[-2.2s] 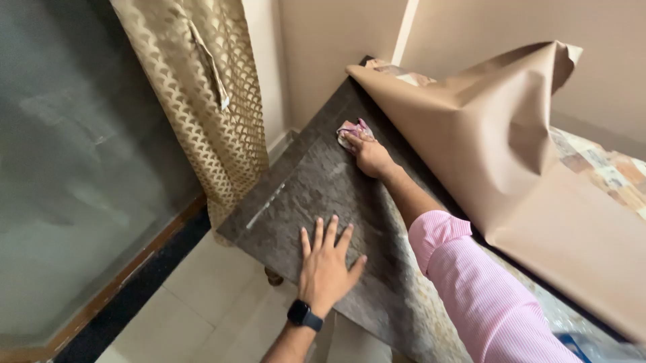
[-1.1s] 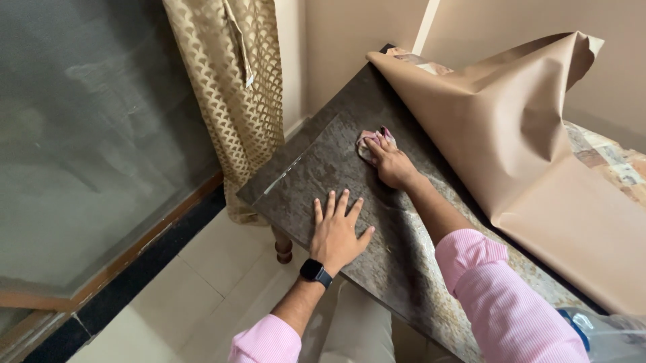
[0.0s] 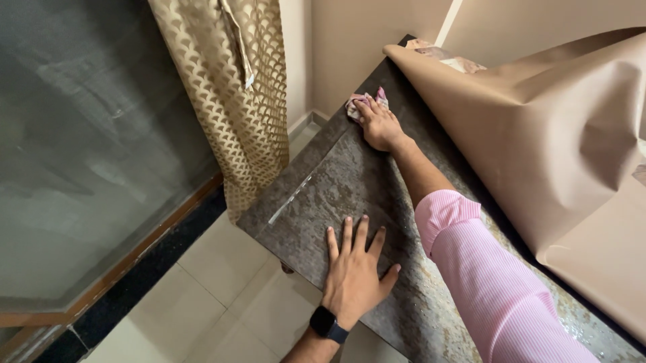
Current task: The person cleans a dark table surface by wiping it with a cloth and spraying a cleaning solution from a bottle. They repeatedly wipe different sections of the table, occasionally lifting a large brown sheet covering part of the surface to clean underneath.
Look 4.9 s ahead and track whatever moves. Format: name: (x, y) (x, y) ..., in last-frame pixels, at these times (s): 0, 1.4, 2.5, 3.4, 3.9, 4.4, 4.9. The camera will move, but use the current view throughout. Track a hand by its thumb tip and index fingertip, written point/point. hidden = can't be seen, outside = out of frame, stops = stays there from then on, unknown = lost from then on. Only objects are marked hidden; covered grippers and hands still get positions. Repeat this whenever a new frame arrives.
pink and white cleaning cloth: (367, 107) (397, 207) (374, 156) (355, 114) (361, 136) (371, 174) (391, 218)
left hand: (395, 267)/(378, 228) (382, 261)/(372, 226) (385, 260)/(369, 226) (389, 264)/(371, 228) (388, 263)/(372, 227) (363, 248)/(346, 219) (357, 244)/(342, 214)
right hand: (362, 121)/(357, 102) (395, 235)/(391, 207) (361, 173)/(363, 146) (342, 125)/(343, 106) (350, 154)/(351, 127) (361, 195)/(362, 167) (381, 243)/(381, 210)

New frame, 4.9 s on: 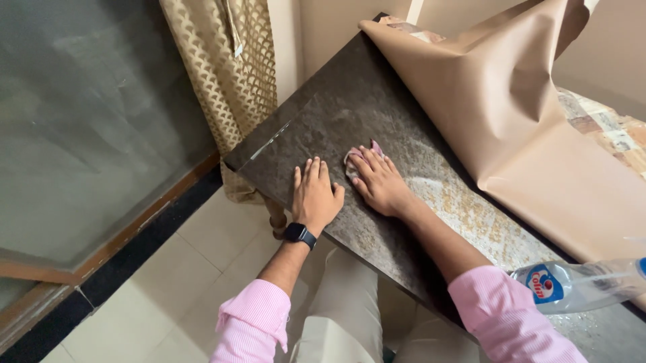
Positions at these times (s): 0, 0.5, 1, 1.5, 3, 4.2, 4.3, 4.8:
pink and white cleaning cloth: (362, 160) (377, 200) (370, 181) (336, 136) (328, 125) (336, 164) (327, 155) (297, 117)
left hand: (335, 184)/(321, 161) (333, 184)/(321, 162) (333, 185)/(314, 156) (335, 189)/(311, 154) (332, 183)/(313, 160) (304, 177)/(284, 152) (304, 178)/(286, 155) (308, 179)/(289, 155)
right hand: (355, 182)/(354, 155) (369, 229)/(367, 198) (359, 204)/(357, 177) (327, 156)/(327, 131) (321, 146)/(319, 122) (329, 188)/(325, 161) (320, 178)/(315, 152) (290, 138)/(286, 113)

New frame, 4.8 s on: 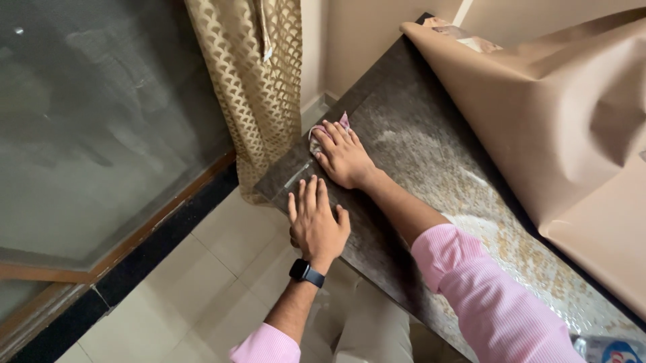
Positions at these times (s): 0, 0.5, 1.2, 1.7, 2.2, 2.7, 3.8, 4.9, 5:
pink and white cleaning cloth: (329, 135) (331, 143) (384, 223) (377, 218) (338, 182) (306, 149) (329, 208) (291, 162) (300, 169)
left hand: (338, 207)/(320, 179) (340, 207)/(318, 177) (334, 205)/(307, 180) (327, 202)/(308, 174) (308, 204)/(271, 175) (306, 205)/(272, 174) (298, 197)/(273, 166) (292, 198)/(272, 168) (292, 196)/(278, 169)
right hand: (320, 157)/(318, 130) (322, 164)/(322, 138) (380, 255)/(374, 222) (371, 247)/(365, 214) (330, 209)/(325, 180) (297, 170)/(294, 143) (325, 235)/(317, 204) (285, 184)/(280, 156) (292, 192)/(287, 164)

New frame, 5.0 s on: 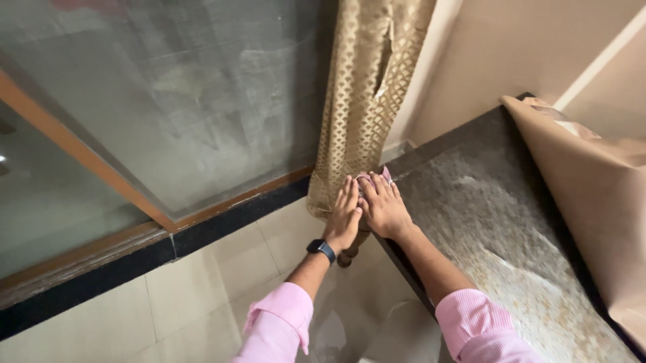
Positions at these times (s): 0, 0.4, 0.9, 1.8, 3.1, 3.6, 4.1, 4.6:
pink and white cleaning cloth: (373, 185) (407, 231) (453, 300) (492, 256) outside (520, 325) (520, 267) (522, 244)
left hand: (360, 205)/(353, 180) (374, 209)/(364, 185) (433, 250)/(439, 212) (430, 259)/(437, 223) (426, 253)/(432, 218) (428, 254)/(434, 220) (435, 260)/(438, 224) (436, 263)/(439, 227)
right hand: (361, 202)/(363, 177) (393, 254)/(397, 225) (432, 321)/(445, 291) (469, 263)/(490, 244) outside (493, 331)/(518, 310) (501, 271)/(522, 253) (506, 249)/(526, 233)

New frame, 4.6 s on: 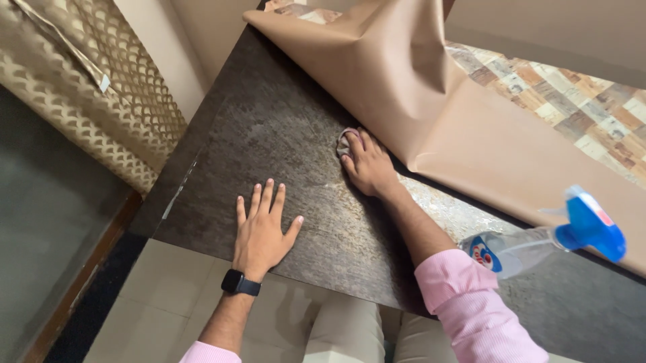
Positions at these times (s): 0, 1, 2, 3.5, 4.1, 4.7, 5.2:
pink and white cleaning cloth: (352, 144) (416, 252) (420, 213) (438, 279) (463, 282) (468, 269) (458, 274)
clear spray bottle with blue trigger: (529, 247) (528, 256) (524, 218) (547, 232) (536, 223) (543, 212) (538, 212)
left hand: (299, 218)/(280, 185) (355, 237)/(346, 202) (354, 241)/(343, 206) (362, 244)/(350, 209) stops
right hand: (344, 158)/(349, 132) (401, 272)/(409, 241) (402, 228)/(412, 200) (421, 299)/(430, 266) (447, 302)/(458, 269) (451, 284)/(463, 252) (439, 295)/(450, 261)

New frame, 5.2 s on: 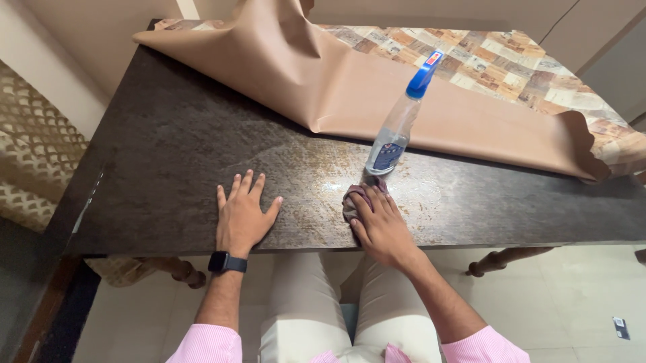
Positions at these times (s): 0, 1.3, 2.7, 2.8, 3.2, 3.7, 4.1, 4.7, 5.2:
pink and white cleaning cloth: (363, 199) (375, 209) (389, 179) (389, 185) (412, 212) (410, 177) (399, 189) (349, 183) (341, 178)
clear spray bottle with blue trigger: (399, 124) (399, 122) (392, 110) stops
left hand: (280, 200)/(261, 174) (280, 202)/(261, 177) (296, 208)/(280, 182) (315, 208)/(299, 180) (355, 210)/(339, 178) (354, 210)/(338, 177) (349, 197)/(330, 170) (347, 195)/(329, 168) (344, 195)/(323, 165)
right hand: (353, 221)/(355, 191) (365, 230)/(370, 202) (378, 198)/(383, 170) (381, 205)/(384, 174) (402, 231)/(405, 204) (398, 189)/(404, 164) (390, 208)/(394, 181) (332, 207)/(334, 174) (324, 203)/(327, 170)

